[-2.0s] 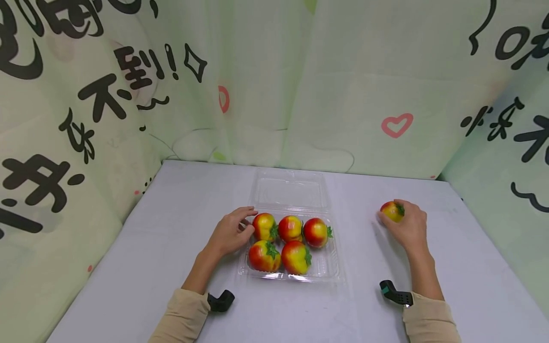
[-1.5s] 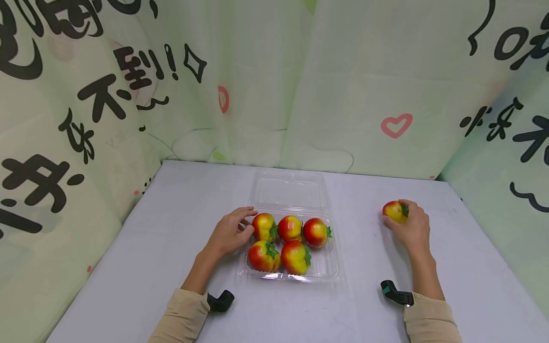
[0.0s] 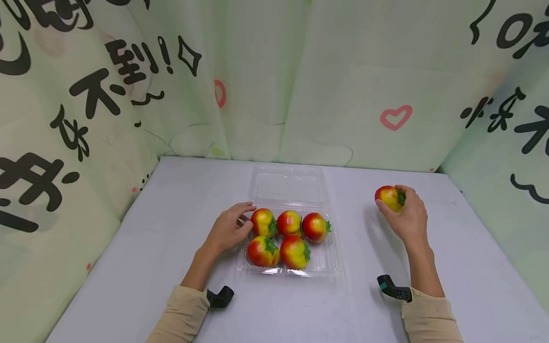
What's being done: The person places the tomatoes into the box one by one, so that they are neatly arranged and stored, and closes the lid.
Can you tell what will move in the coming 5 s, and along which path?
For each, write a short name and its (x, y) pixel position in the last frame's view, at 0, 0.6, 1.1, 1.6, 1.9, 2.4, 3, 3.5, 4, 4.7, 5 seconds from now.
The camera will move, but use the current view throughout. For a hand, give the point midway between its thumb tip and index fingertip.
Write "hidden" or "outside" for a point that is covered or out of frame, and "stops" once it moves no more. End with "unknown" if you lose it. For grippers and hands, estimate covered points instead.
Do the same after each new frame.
red and yellow tomato: (389, 198) (384, 196) (378, 196) (375, 196) (370, 197) (364, 198) (357, 201) (347, 208) (337, 220) (325, 235) (321, 240)
right hand: (393, 194) (389, 192) (384, 192) (379, 193) (375, 193) (370, 194) (362, 195) (351, 204) (341, 215) (328, 230) (324, 235)

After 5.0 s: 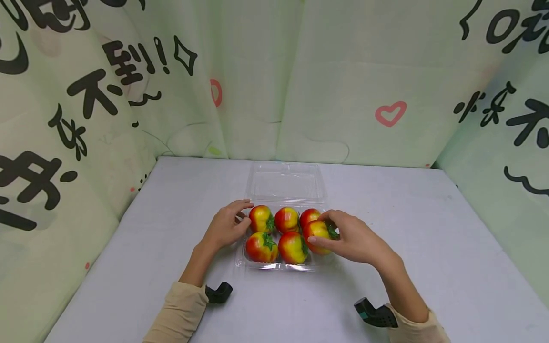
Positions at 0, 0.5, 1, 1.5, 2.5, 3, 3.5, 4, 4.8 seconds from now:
red and yellow tomato: (319, 236) (318, 242) (319, 246) (321, 249) stops
clear plastic clamshell box: (287, 224) (287, 224) (287, 224) (287, 224) (287, 224) (287, 224) (287, 224) (288, 223) (292, 213)
left hand: (260, 211) (260, 211) (260, 211) (260, 212) (257, 203) (254, 195) (256, 192) (257, 188) (259, 178)
right hand: (321, 230) (321, 238) (324, 243) (326, 248) (330, 209) (333, 198) (329, 190) (330, 185) (339, 173)

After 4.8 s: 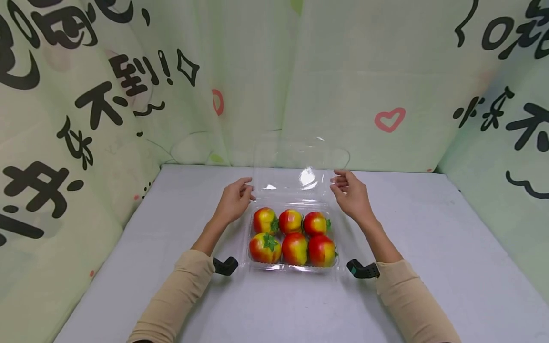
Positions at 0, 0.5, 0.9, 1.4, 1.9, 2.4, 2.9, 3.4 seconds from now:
left hand: (261, 184) (262, 181) (258, 191) (259, 196) (258, 212) (259, 232) (263, 252) (261, 253)
right hand: (339, 179) (344, 183) (346, 195) (351, 204) (354, 221) (349, 239) (345, 252) (345, 253)

